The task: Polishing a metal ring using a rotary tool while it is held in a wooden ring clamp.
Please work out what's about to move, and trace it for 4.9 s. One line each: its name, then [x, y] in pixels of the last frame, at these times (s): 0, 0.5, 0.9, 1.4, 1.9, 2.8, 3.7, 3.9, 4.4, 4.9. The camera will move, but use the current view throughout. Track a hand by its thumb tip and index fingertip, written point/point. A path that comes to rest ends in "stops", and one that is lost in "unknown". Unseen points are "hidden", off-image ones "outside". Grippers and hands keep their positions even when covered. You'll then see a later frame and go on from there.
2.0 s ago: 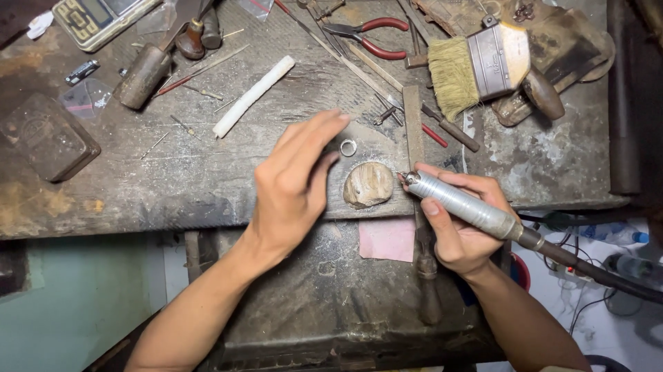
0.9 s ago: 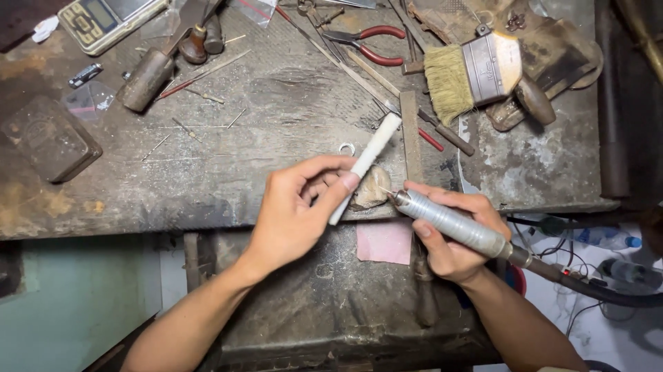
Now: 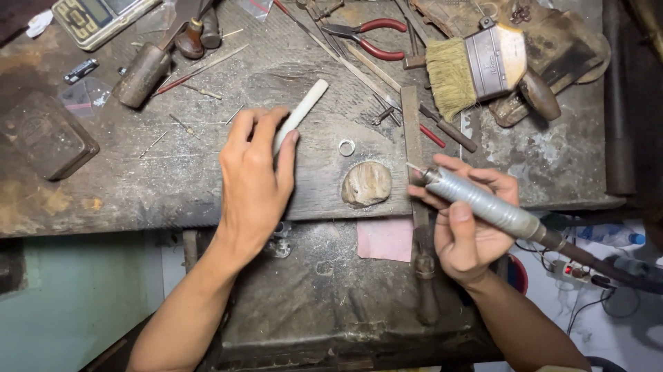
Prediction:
silver rotary tool handpiece: [484, 204] [483, 196] [463, 194] [453, 196] [452, 199] stops
white wax candle: [293, 121] [277, 115] stops
small silver ring: [347, 148] [368, 157] [370, 160] [373, 161] [373, 164] stops
left hand: [291, 130]/[287, 110] [360, 161]/[378, 136] [361, 162]/[378, 145] [365, 166]/[371, 163] [365, 167]/[367, 170] [366, 170]/[358, 174] stops
right hand: [454, 201]/[473, 177] [456, 194]/[480, 184] [433, 192]/[454, 174] [422, 196]/[444, 179] [417, 195]/[446, 182] [415, 194]/[444, 183] [416, 193]/[438, 180] [416, 193]/[440, 182] [410, 191]/[426, 173] [409, 191]/[429, 173]

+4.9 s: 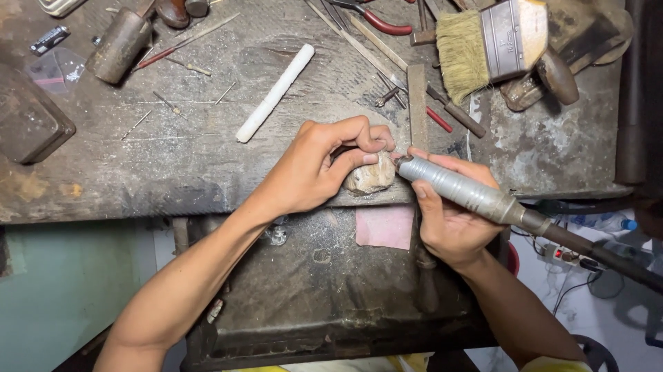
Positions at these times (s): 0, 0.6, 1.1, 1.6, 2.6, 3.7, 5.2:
right hand: [418, 179]/[441, 160] [418, 179]/[437, 160] [416, 180]/[441, 161] [423, 187]/[442, 165] [419, 188]/[443, 164] [404, 183]/[426, 163] [403, 183]/[435, 162]

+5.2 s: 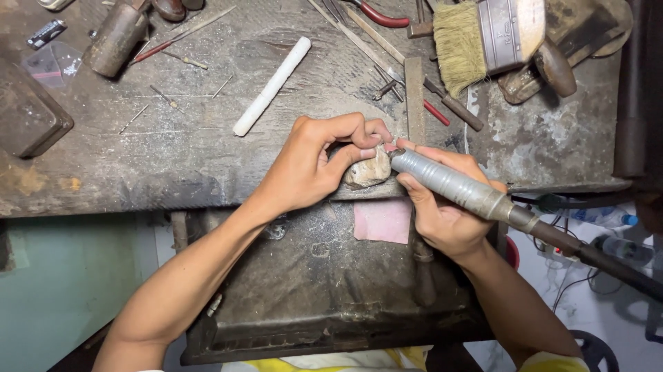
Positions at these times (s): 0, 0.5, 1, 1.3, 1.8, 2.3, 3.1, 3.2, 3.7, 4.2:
silver rotary tool handpiece: [453, 184] [452, 183] [449, 179] [448, 182] [464, 193] [467, 185] [487, 185] [489, 184] [485, 177] [482, 174]
small silver ring: [381, 147] [380, 148] [381, 149] [378, 145] [373, 136] [371, 135] stops
left hand: [372, 145]/[366, 156] [372, 145]/[366, 156] [374, 147]/[369, 156] [373, 144]/[366, 155] [371, 146]/[377, 123] [371, 147]/[368, 118] [372, 152]/[369, 118] [372, 152]/[369, 118] [370, 149]/[365, 116] [373, 153]/[361, 105]
right hand: [400, 176]/[432, 155] [401, 174]/[421, 153] [399, 172]/[424, 149] [399, 172]/[419, 147] [416, 182]/[438, 155] [421, 180]/[439, 154] [452, 191]/[459, 163] [454, 189]/[462, 161] [452, 180]/[463, 152] [448, 174]/[460, 146]

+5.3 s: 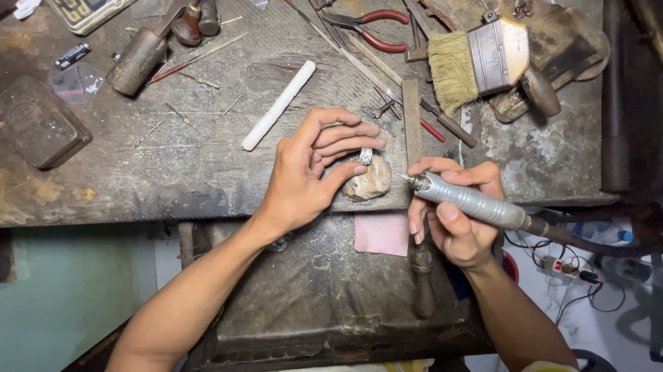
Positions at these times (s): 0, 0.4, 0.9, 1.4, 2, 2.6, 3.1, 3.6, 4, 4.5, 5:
silver rotary tool handpiece: [471, 202] [475, 203] [459, 215] [460, 216] [473, 206] [477, 204] [477, 201] [468, 208] [457, 214] [470, 205] [480, 187]
white wax candle: [279, 105] [279, 105] [279, 105] [279, 105] [279, 105] [279, 105] [279, 105] [302, 111] [376, 176] [314, 109] [284, 104]
small silver ring: [366, 156] [335, 151] [328, 150] [328, 150] [328, 150] [345, 154] [332, 149] [326, 147] [326, 147] [326, 147] [357, 157]
left hand: [367, 168]/[358, 125] [330, 154]/[348, 127] [390, 200]/[392, 195] [377, 198]/[373, 201] [384, 227]/[363, 216] [352, 161]/[350, 144] [332, 154]/[339, 120] [298, 128]/[297, 108] [357, 183]/[367, 161] [305, 131]/[307, 114] [353, 159]/[367, 136]
right hand: [445, 204]/[454, 185] [447, 206]/[450, 184] [429, 223]/[428, 199] [431, 226]/[430, 202] [447, 217]/[445, 191] [446, 204]/[452, 181] [448, 206]/[455, 179] [436, 207]/[445, 185] [420, 213]/[430, 188] [439, 202]/[454, 182] [459, 183]/[471, 164]

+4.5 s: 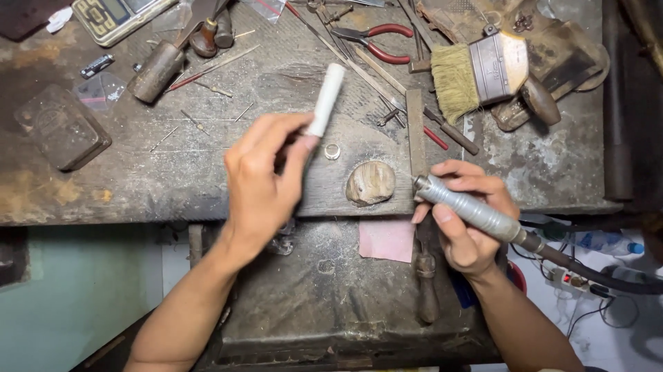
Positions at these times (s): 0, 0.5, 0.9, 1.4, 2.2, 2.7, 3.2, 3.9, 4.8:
silver rotary tool handpiece: [471, 209] [481, 192] [462, 192] [460, 192] stops
white wax candle: [320, 116] [291, 111] stops
small silver ring: [331, 151] [361, 162] [379, 160] stops
left hand: [312, 136]/[314, 120] [357, 164]/[371, 142] [368, 160]/[381, 153] [375, 160]/[381, 159] [374, 162]/[377, 160] stops
right hand: [441, 206]/[455, 187] [460, 188]/[472, 169] [433, 187]/[448, 174] [425, 182]/[445, 173] [426, 181]/[447, 170] [420, 179]/[441, 166] [427, 177]/[437, 163] [427, 176]/[437, 161] [422, 175]/[432, 160]

